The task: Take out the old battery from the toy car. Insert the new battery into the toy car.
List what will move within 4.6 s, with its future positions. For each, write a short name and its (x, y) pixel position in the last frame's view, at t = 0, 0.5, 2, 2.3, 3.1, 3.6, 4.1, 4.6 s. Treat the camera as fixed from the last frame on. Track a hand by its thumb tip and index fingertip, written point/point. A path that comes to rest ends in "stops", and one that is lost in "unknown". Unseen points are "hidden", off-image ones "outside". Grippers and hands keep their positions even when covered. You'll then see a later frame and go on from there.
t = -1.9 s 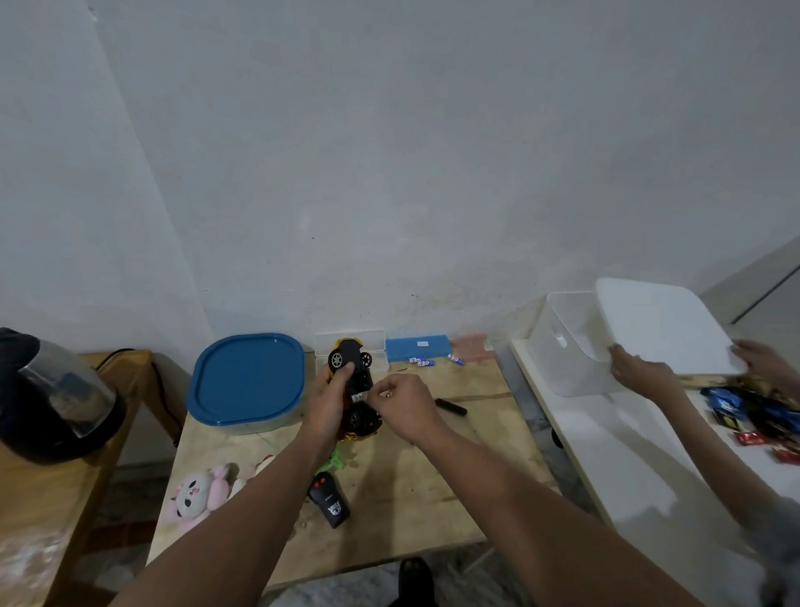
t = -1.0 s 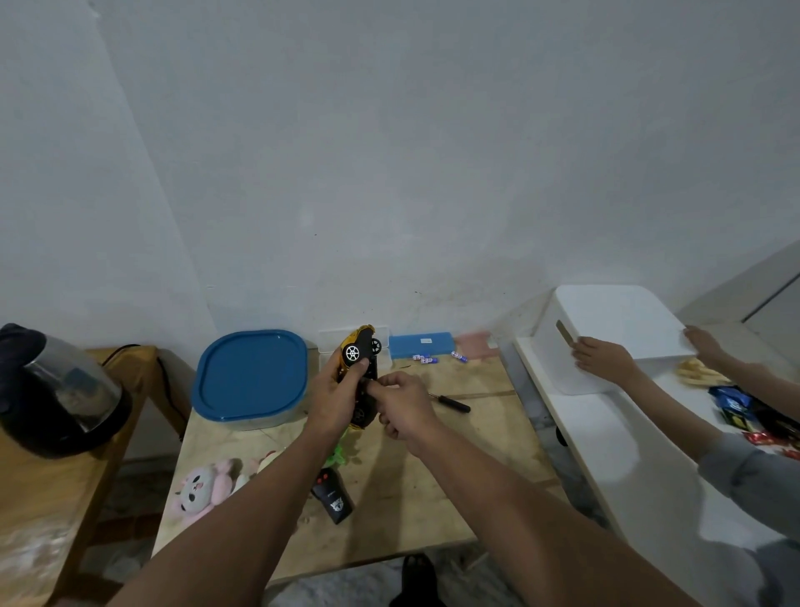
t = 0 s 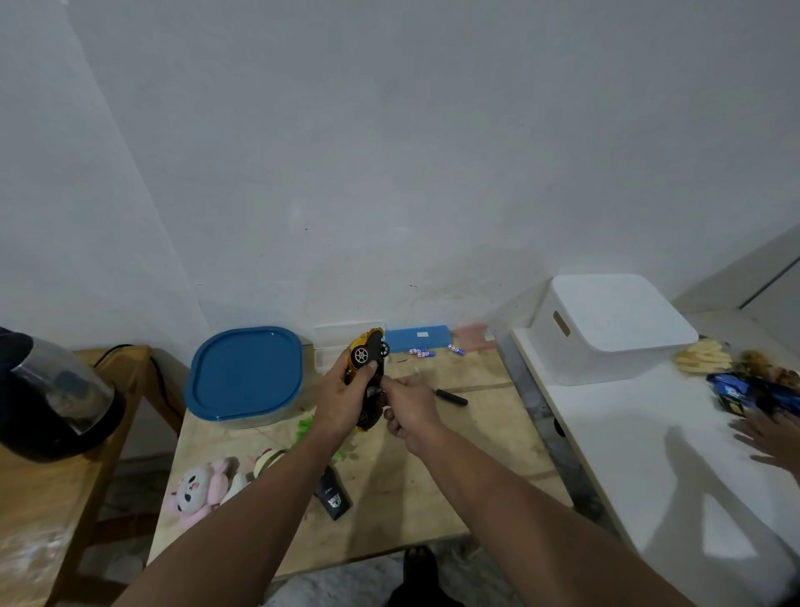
black and yellow toy car: (369, 377) (376, 369) (385, 414) (386, 411) (376, 390) stops
left hand: (371, 363)/(373, 349) (379, 357)/(377, 334) (383, 392)/(373, 395) (388, 397)/(371, 394) (472, 348)/(464, 334) (467, 349)/(461, 337) (458, 343)/(462, 327) (459, 326)/(460, 322)
right hand: (379, 377)/(384, 389) (384, 378)/(386, 382) (434, 380)/(433, 383) (441, 374)/(441, 386) (483, 340)/(479, 334) (479, 342)/(482, 340) (480, 326)/(483, 315) (473, 342)/(461, 332)

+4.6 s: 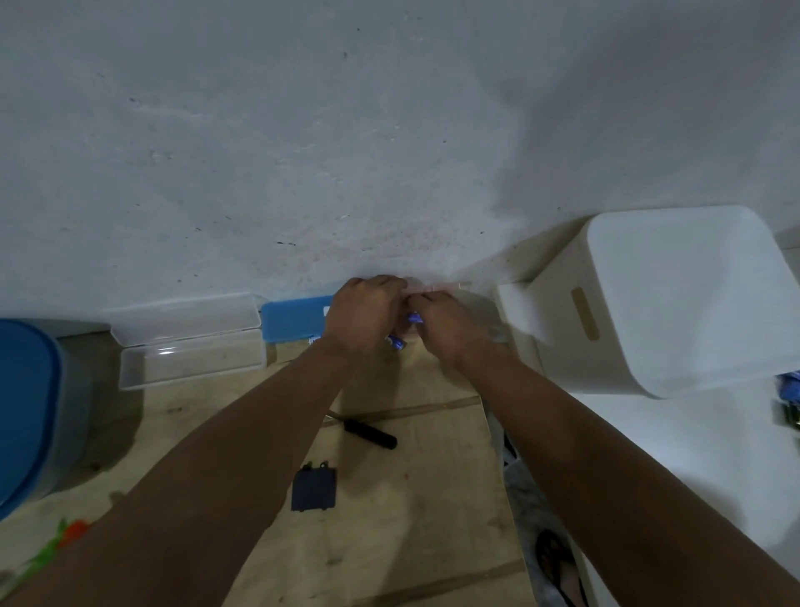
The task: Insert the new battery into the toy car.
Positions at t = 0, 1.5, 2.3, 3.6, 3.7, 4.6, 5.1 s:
black and yellow toy car: (232, 429) (232, 429) (243, 473) (137, 505) (111, 529) (133, 486) (204, 428)
pink plastic case: (428, 295) (421, 306) stops
blue and white battery: hidden hidden (327, 351) (195, 426) (85, 488) (63, 507) (184, 415)
left hand: (396, 302)/(399, 292) (395, 347)/(390, 333) (252, 451)/(209, 416) (43, 488)/(146, 483) outside/(104, 507) (6, 503)/(139, 470) (142, 411)/(203, 399)
right hand: (422, 326)/(404, 303) (440, 353)/(429, 315) (343, 376)/(327, 361) (186, 437)/(177, 421) (49, 510)/(59, 474) (23, 552)/(89, 471) (371, 373)/(373, 352)

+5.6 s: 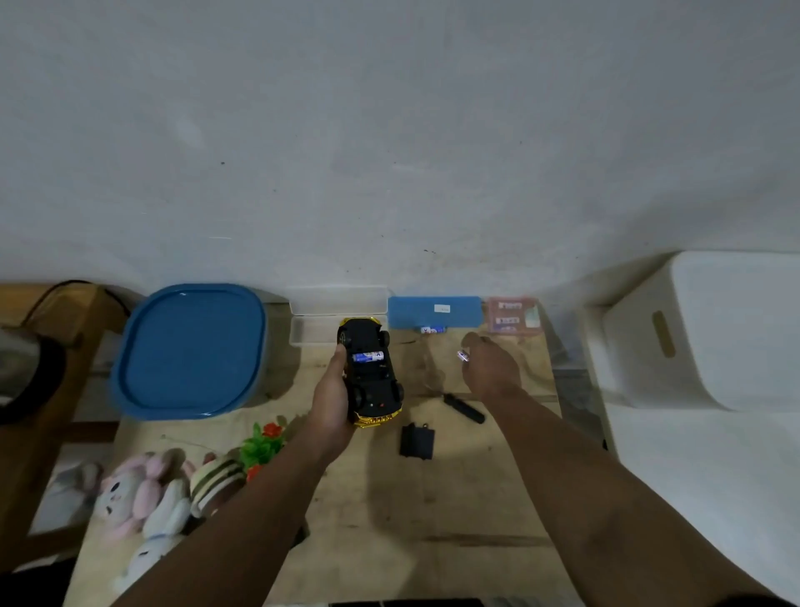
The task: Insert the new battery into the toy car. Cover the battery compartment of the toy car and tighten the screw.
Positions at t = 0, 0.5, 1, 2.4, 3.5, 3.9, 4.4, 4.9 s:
black and yellow toy car: (370, 372) (363, 411) (345, 438) (378, 358) (319, 396) (316, 398) (315, 404) (330, 411)
blue and white battery: (368, 357) (364, 391) hidden (379, 354) (322, 392) (318, 390) (315, 396) (329, 405)
blue and white battery: (464, 357) (366, 372) hidden (379, 346) (325, 372) (319, 373) (314, 384) (329, 393)
blue and white battery: (432, 330) (432, 330) (432, 330) (434, 342) (323, 410) (320, 402) (319, 405) (332, 414)
left hand: (345, 348)/(373, 350) (341, 371)/(376, 378) (323, 394)/(363, 408) (358, 339)/(389, 338) (290, 373)/(339, 373) (284, 372)/(337, 371) (292, 379)/(333, 375) (309, 388)/(347, 384)
right hand: (471, 362)/(467, 344) (366, 386)/(356, 358) (338, 438)/(332, 418) (447, 354)/(440, 340) (323, 413)/(337, 392) (333, 424)/(334, 393) (431, 448)/(438, 430) (418, 436)/(423, 427)

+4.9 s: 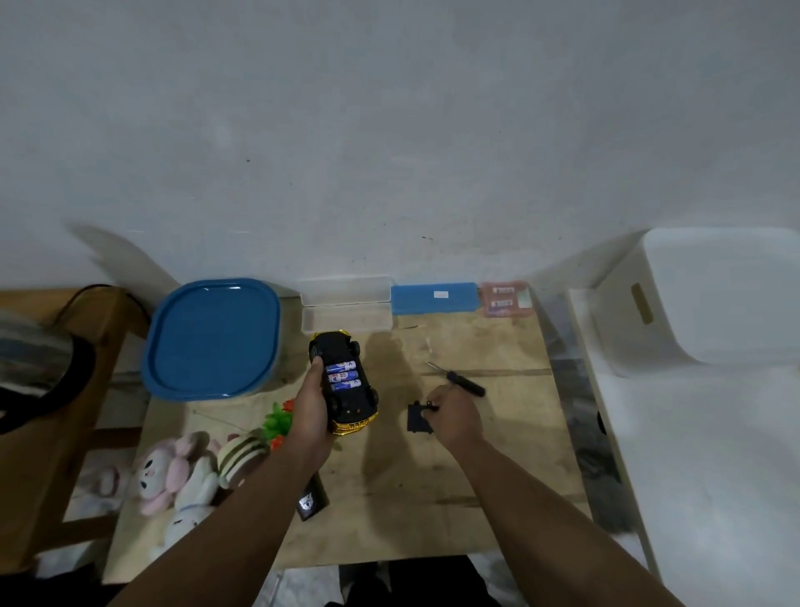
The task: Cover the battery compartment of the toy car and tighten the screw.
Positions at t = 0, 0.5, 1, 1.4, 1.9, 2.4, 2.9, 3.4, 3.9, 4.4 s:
black and yellow toy car: (344, 382) (340, 388) (334, 404) (316, 414) (318, 405) (327, 385) (323, 363) (332, 383) (330, 407) (325, 418)
black battery cover: (420, 418) (423, 428) (342, 390) (317, 406) (319, 401) (326, 387) (321, 372) (338, 377) (339, 390) (336, 401)
blue and white battery: (342, 377) (340, 382) (320, 395) hidden hidden hidden hidden hidden hidden hidden
blue and white battery: (341, 367) (338, 372) (322, 382) hidden hidden hidden hidden hidden hidden hidden
blue and white battery: (345, 386) (342, 393) (330, 417) hidden hidden hidden hidden hidden hidden hidden
left hand: (324, 361)/(357, 359) (319, 366)/(349, 367) (311, 369)/(359, 379) (290, 379)/(347, 387) (289, 366)/(348, 379) (315, 362)/(352, 351) (309, 338)/(346, 326) (316, 348)/(356, 347) (310, 357)/(368, 371) (306, 368)/(370, 388)
right hand: (423, 410)/(427, 402) (455, 412)/(448, 410) (359, 375)/(358, 373) (334, 393)/(336, 391) (332, 382)/(330, 381) (329, 367)/(322, 362) (327, 359)/(334, 336) (351, 361)/(360, 355) (355, 370)/(355, 361) (352, 382)/(352, 372)

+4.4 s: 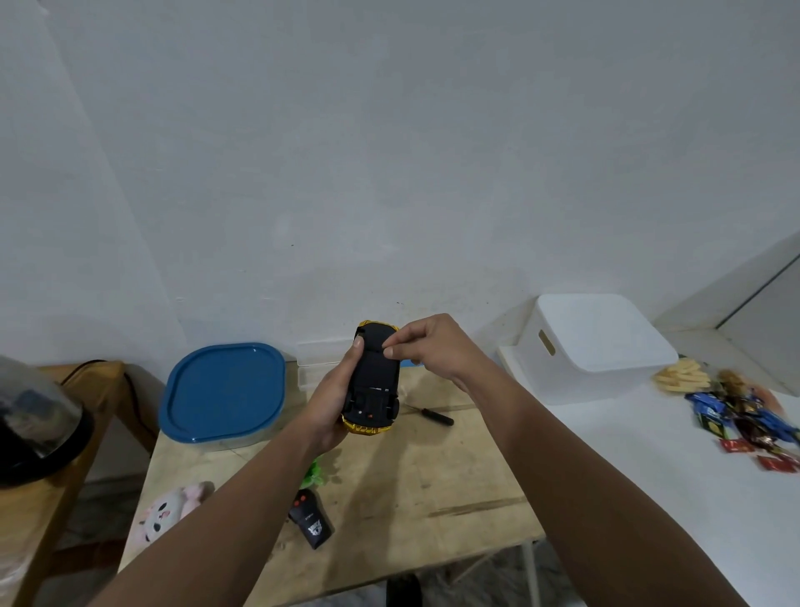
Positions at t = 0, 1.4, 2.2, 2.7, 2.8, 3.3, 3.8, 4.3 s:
black and yellow toy car: (372, 377) (367, 377) (366, 385) (396, 383) (397, 387) (376, 393) (365, 366) (348, 348)
black battery cover: (376, 369) (368, 376) (368, 384) (396, 377) (398, 381) (375, 390) (365, 363) (351, 347)
black-handled screwdriver: (434, 415) (434, 415) hidden hidden hidden (425, 413) (427, 353) (399, 350)
left hand: (366, 338)/(396, 360) (363, 351)/(383, 357) (365, 359)/(376, 355) (409, 392)/(406, 367) (410, 397)/(406, 373) (387, 396)/(375, 381) (363, 348)/(362, 345) (344, 327)/(347, 318)
right hand: (388, 352)/(387, 347) (375, 353)/(371, 346) (378, 382)/(376, 359) (407, 387)/(400, 363) (415, 385)/(407, 366) (431, 420)/(423, 410) (424, 357)/(419, 350) (388, 348)/(376, 332)

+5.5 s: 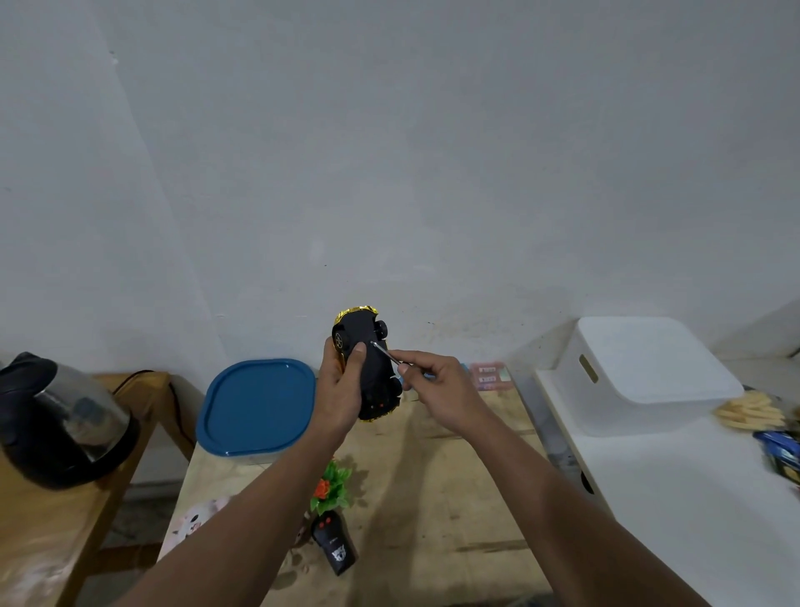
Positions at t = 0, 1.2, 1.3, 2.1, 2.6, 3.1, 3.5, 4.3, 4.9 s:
black and yellow toy car: (368, 363) (365, 378) (365, 382) (364, 383) stops
black battery cover: (371, 363) (371, 379) (372, 383) (369, 383) (367, 393) (368, 388) (364, 382) (366, 384) (366, 388)
left hand: (363, 342)/(361, 328) (360, 365)/(357, 349) (361, 370)/(354, 352) (355, 363)/(354, 356) (354, 371)/(354, 365) (354, 374)/(354, 363) (360, 387)/(349, 359) (358, 374)/(353, 354) (359, 380)/(353, 360)
right hand: (405, 365)/(391, 351) (409, 365)/(403, 360) (401, 357)/(401, 361) (400, 362)/(413, 361) (395, 358)/(412, 373) (402, 355)/(412, 360) (393, 355)/(408, 361) (394, 351)/(412, 366) (394, 356)/(411, 368)

